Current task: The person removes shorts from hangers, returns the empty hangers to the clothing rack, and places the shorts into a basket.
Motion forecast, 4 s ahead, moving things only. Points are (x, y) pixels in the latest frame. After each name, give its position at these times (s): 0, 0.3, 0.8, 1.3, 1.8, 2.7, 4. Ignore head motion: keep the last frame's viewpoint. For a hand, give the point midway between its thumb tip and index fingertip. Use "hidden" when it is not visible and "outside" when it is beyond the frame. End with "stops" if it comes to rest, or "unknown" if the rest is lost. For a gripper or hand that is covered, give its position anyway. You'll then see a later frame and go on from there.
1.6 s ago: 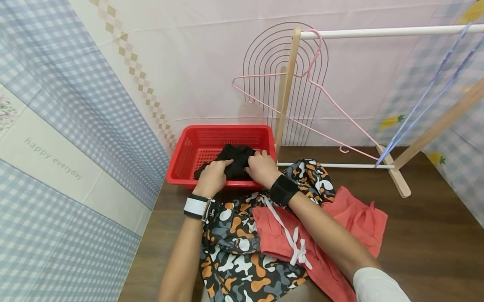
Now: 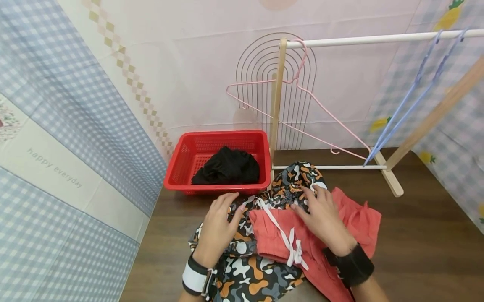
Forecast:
coral shorts with white drawstring: (312, 237) (312, 237) (314, 236) (314, 237) (313, 238) (311, 233) (283, 217)
left hand: (244, 200) (253, 208) (263, 220) (268, 227) (276, 232) (296, 231) (287, 216)
right hand: (300, 196) (316, 206) (322, 215) (322, 221) (327, 228) (286, 248) (284, 219)

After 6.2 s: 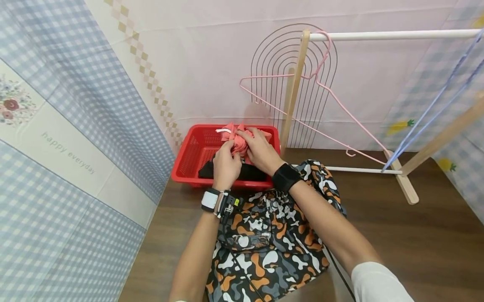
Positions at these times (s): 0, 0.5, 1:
left hand: (239, 146) (238, 161) (238, 167)
right hand: (244, 138) (241, 153) (244, 159)

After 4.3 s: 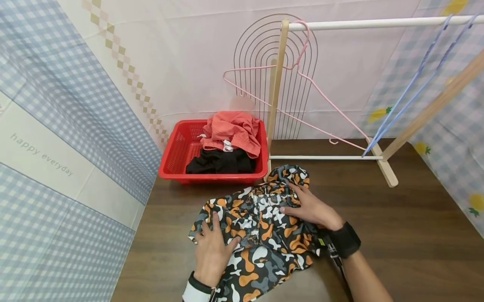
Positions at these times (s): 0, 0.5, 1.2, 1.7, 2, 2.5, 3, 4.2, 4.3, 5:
orange and gray camouflage shorts: (258, 230) (256, 236) (254, 229) (253, 227) (256, 222) (255, 208) (240, 172) (199, 123) (198, 125) (197, 135)
left hand: (228, 225) (238, 219) (249, 216) (251, 214) (254, 213) (248, 199) (237, 174) (197, 128) (197, 129) (192, 144)
right hand: (285, 194) (274, 219) (254, 225) (251, 224) (256, 223) (253, 213) (242, 187) (206, 145) (205, 145) (203, 151)

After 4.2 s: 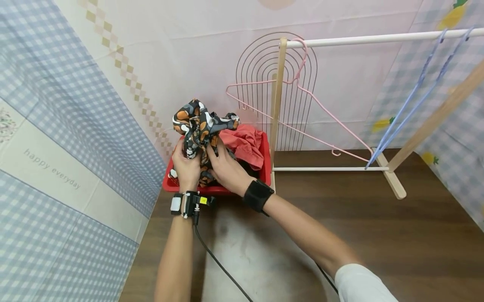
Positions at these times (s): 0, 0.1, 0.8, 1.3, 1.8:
orange and gray camouflage shorts: (201, 136) (201, 138) (201, 147) (203, 153) (204, 155)
left hand: (201, 140) (201, 140) (195, 155) (203, 160) (205, 165)
right hand: (209, 156) (208, 157) (206, 162) (208, 172) (208, 173)

